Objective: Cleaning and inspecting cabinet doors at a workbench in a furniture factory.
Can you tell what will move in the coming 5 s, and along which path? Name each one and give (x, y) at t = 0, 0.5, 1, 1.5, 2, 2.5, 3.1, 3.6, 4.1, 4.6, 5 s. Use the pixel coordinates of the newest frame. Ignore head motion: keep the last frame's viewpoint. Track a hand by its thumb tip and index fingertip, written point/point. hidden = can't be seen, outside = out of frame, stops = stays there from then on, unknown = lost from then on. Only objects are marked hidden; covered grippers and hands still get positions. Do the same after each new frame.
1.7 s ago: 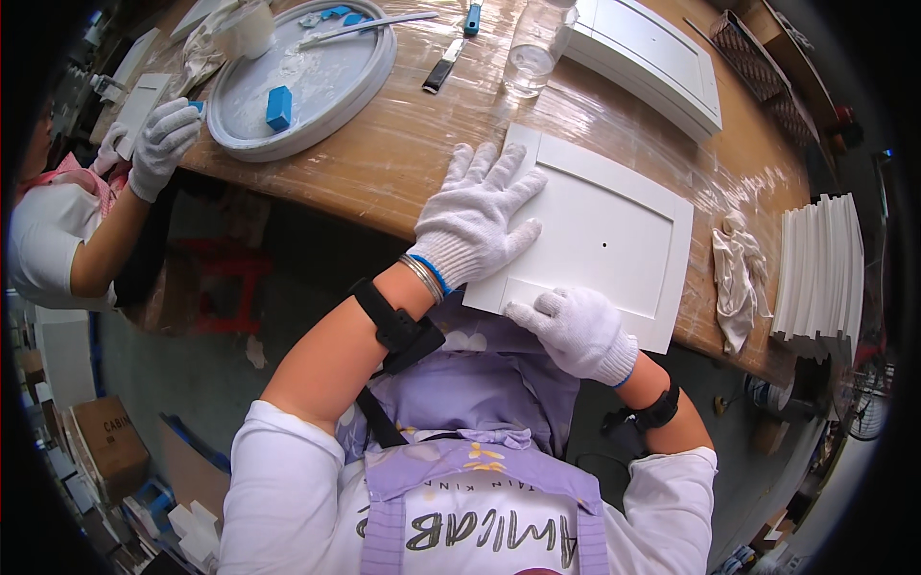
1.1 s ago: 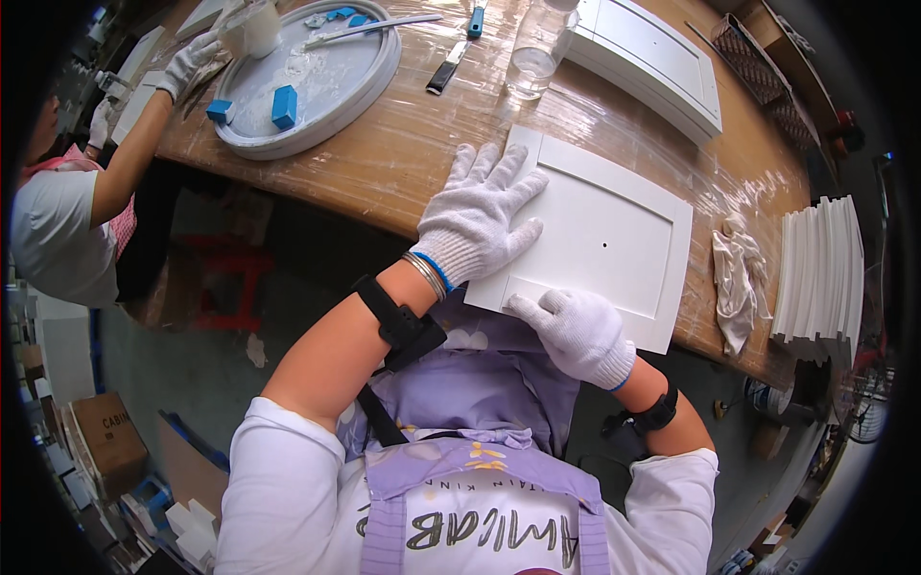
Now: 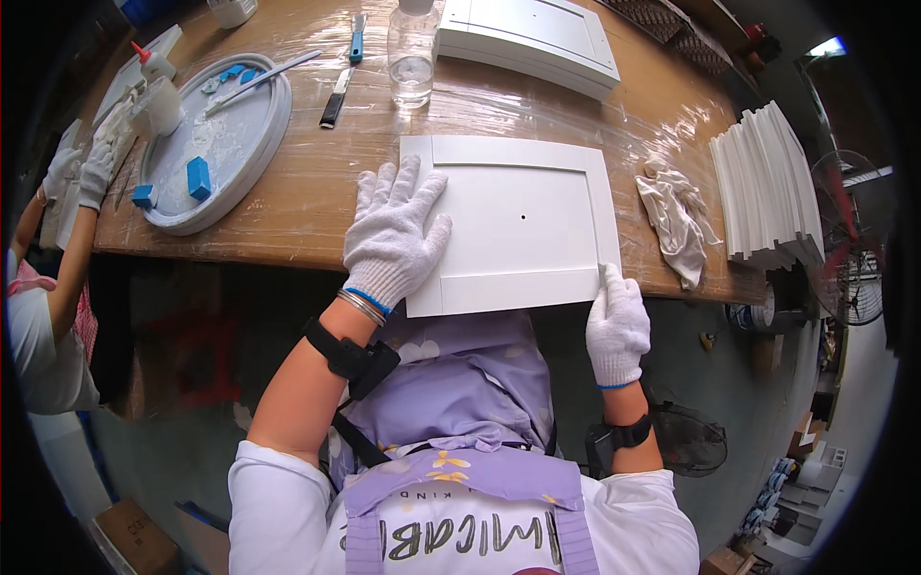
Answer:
thin metal scraper blade: (603, 272) (499, 270) (540, 262) (549, 274) (586, 270) (599, 270) (466, 293) (616, 292) (613, 279) (587, 292) (585, 303)
left hand: (442, 219)/(437, 176) (436, 213)/(438, 178) (427, 213)/(435, 179) (421, 214)/(428, 181) (417, 215)/(425, 182) (421, 218)/(429, 183) (424, 216)/(433, 182) (416, 216)/(425, 182) (458, 295)/(494, 253) (446, 286)/(487, 251) (445, 286)/(486, 251)
right hand: (597, 291)/(602, 262) (511, 305)/(513, 266) (539, 295)/(540, 263) (567, 299)/(571, 269) (595, 295)/(595, 270) (611, 285)/(604, 271) (490, 299)/(480, 286) (634, 270)/(624, 272) (622, 292)/(618, 270) (611, 303)/(593, 283) (611, 305)/(592, 288)

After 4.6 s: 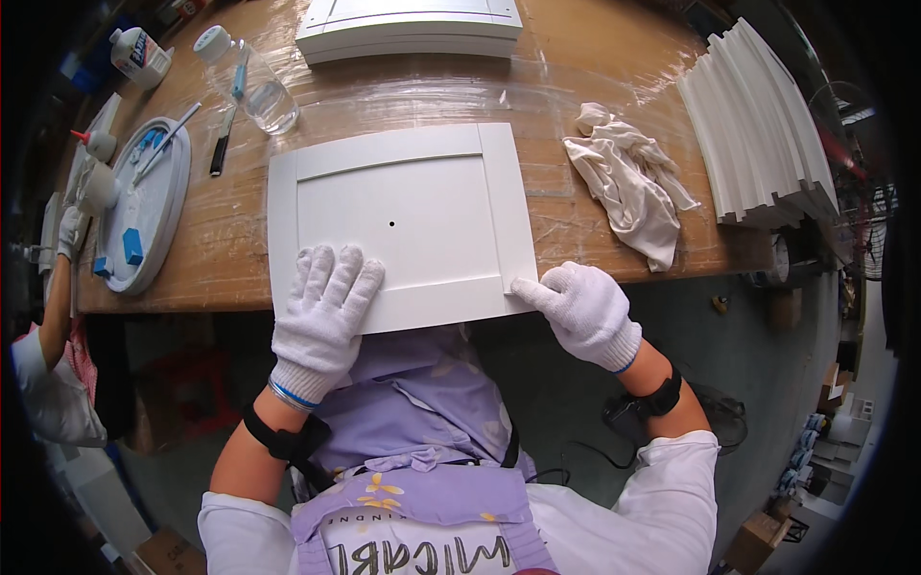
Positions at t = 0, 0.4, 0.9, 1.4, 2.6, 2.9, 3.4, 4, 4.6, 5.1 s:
white cabinet door with center hole: (393, 224) (394, 224) (394, 224) (393, 222) (393, 247) stops
thin metal scraper blade: (511, 293) (511, 307) (510, 294) (519, 298) (499, 182) (498, 189) (500, 181) (499, 188) (498, 204) (492, 284)
right hand: (547, 302)/(516, 282) (547, 305)/(516, 288) (549, 300)/(519, 284) (547, 308)/(517, 292) (532, 189)/(505, 175) (532, 192)/(506, 176) (534, 190)/(508, 176) (532, 193)/(508, 181) (537, 212)/(510, 195) (525, 278)/(498, 264)

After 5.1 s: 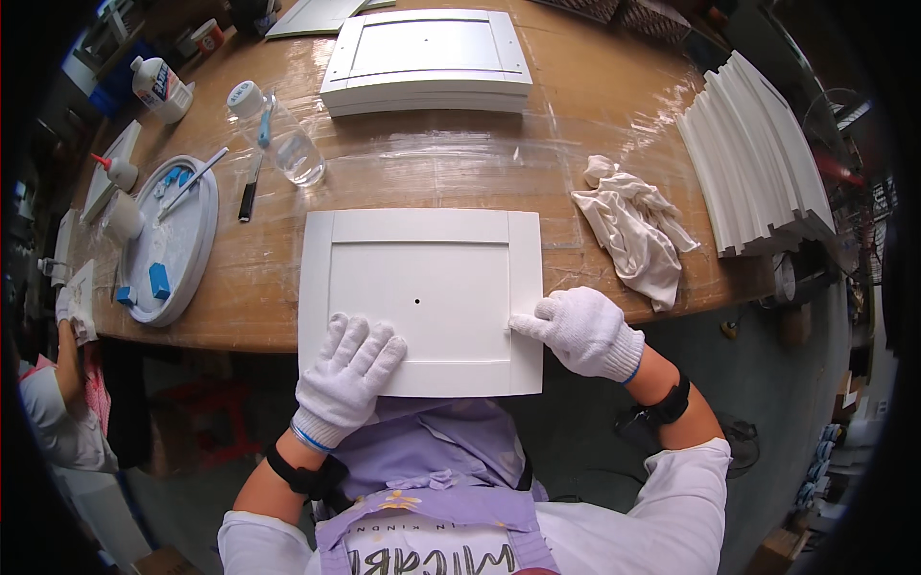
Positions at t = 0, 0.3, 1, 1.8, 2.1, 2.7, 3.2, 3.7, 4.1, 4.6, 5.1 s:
white cabinet door with center hole: (419, 300) (422, 299) (421, 297) (413, 293) (415, 297) (424, 291) (431, 268) (377, 304) (412, 299) (415, 297) (425, 303)
thin metal scraper blade: (511, 329) (503, 322) (575, 288) (311, 248) (316, 254) (313, 215) (300, 323) (322, 308) (326, 382) (413, 255) (465, 159)
left hand: (375, 372)/(399, 343) (375, 370)/(399, 341) (499, 404)/(519, 365) (467, 381)/(471, 349) (471, 384)/(472, 348) (466, 390)/(470, 353) (475, 372)/(482, 341) (403, 410)/(413, 389) (324, 296)/(327, 267) (308, 353)/(307, 347) (324, 364)/(353, 365)
right hand: (541, 323)/(515, 311) (535, 325)/(511, 310) (578, 295)/(573, 284) (348, 266)/(336, 257) (358, 273)/(339, 266) (347, 225)/(333, 217) (349, 338)/(322, 322) (366, 309)/(341, 297) (375, 371)/(358, 359) (438, 265)/(429, 246) (495, 143)/(504, 113)

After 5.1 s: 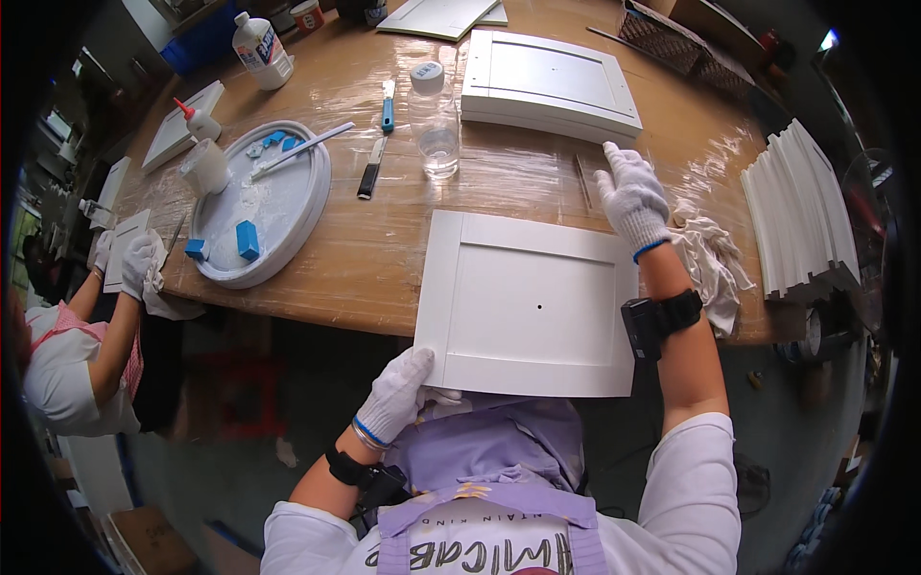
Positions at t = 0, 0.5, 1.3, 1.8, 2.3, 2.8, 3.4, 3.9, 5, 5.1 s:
white cabinet door with center hole: (534, 305) (535, 327) (531, 327) (533, 321) (530, 328) (528, 325) (528, 327) (515, 331) (525, 321) (523, 319)
off-white cloth rag: (709, 266) (707, 249) (536, 413) (469, 372) (639, 406) (531, 370) (486, 373) (566, 387) (705, 389) (704, 381)
left hand: (425, 350)/(449, 356) (429, 378)/(455, 375) (426, 376)/(452, 362) (422, 371)/(446, 354) (421, 381)/(454, 368) (420, 380)/(454, 370) (421, 378)/(459, 367) (421, 378)/(461, 372) (411, 372)/(445, 365) (409, 371)/(443, 364)
right hand: (606, 174)/(614, 148) (705, 250)/(715, 230) (522, 449)/(510, 437) (459, 406)/(458, 393) (663, 371)/(659, 346) (535, 401)/(540, 375) (487, 401)/(496, 379) (607, 336)/(597, 297) (708, 379)/(717, 352) (706, 371)/(713, 345)

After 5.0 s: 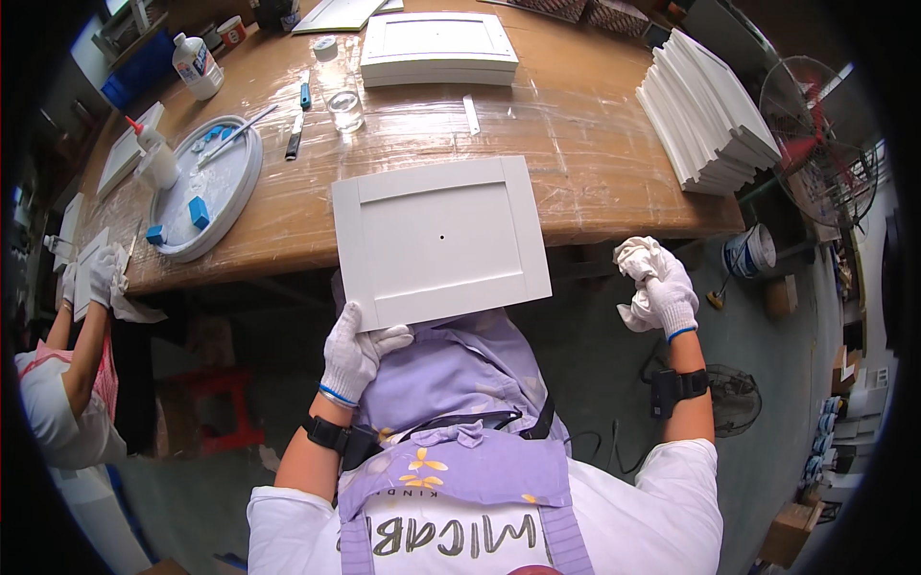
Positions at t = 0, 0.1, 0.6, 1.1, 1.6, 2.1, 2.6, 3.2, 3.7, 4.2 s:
off-white cloth rag: (639, 273) (634, 264) (428, 220) (412, 221) (424, 211) stops
right hand: (640, 267)/(642, 241) (635, 258)/(635, 234) (469, 257)/(450, 193) (426, 254)/(421, 202) (441, 240)/(446, 189) (440, 241)/(444, 189) (441, 241)/(446, 190) (446, 241)/(447, 190) stops

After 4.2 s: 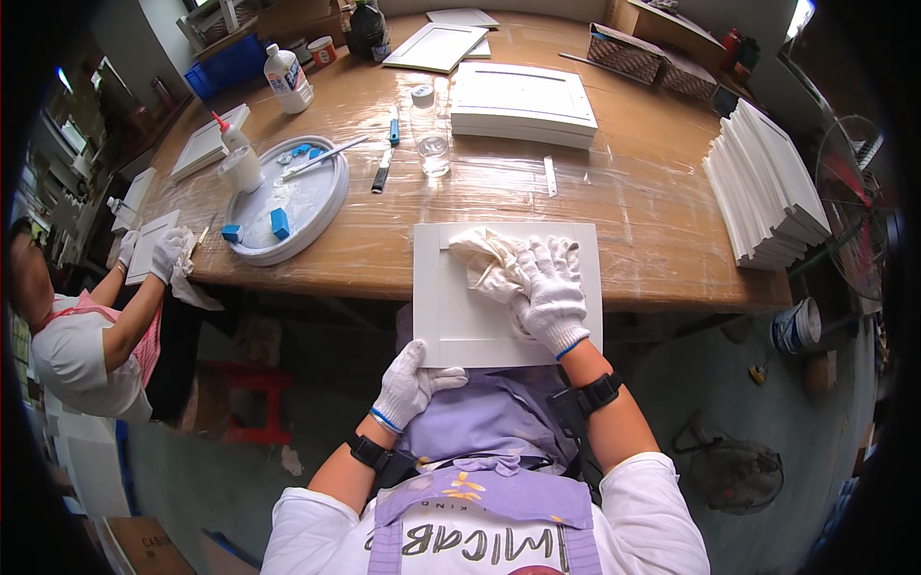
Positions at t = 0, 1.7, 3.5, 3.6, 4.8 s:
left hand: (416, 340)/(444, 340) (439, 329)/(462, 331) stops
right hand: (516, 294)/(523, 247) (696, 326)/(674, 338) (609, 386)/(622, 411) (609, 385)/(622, 411) (613, 389)/(624, 425)

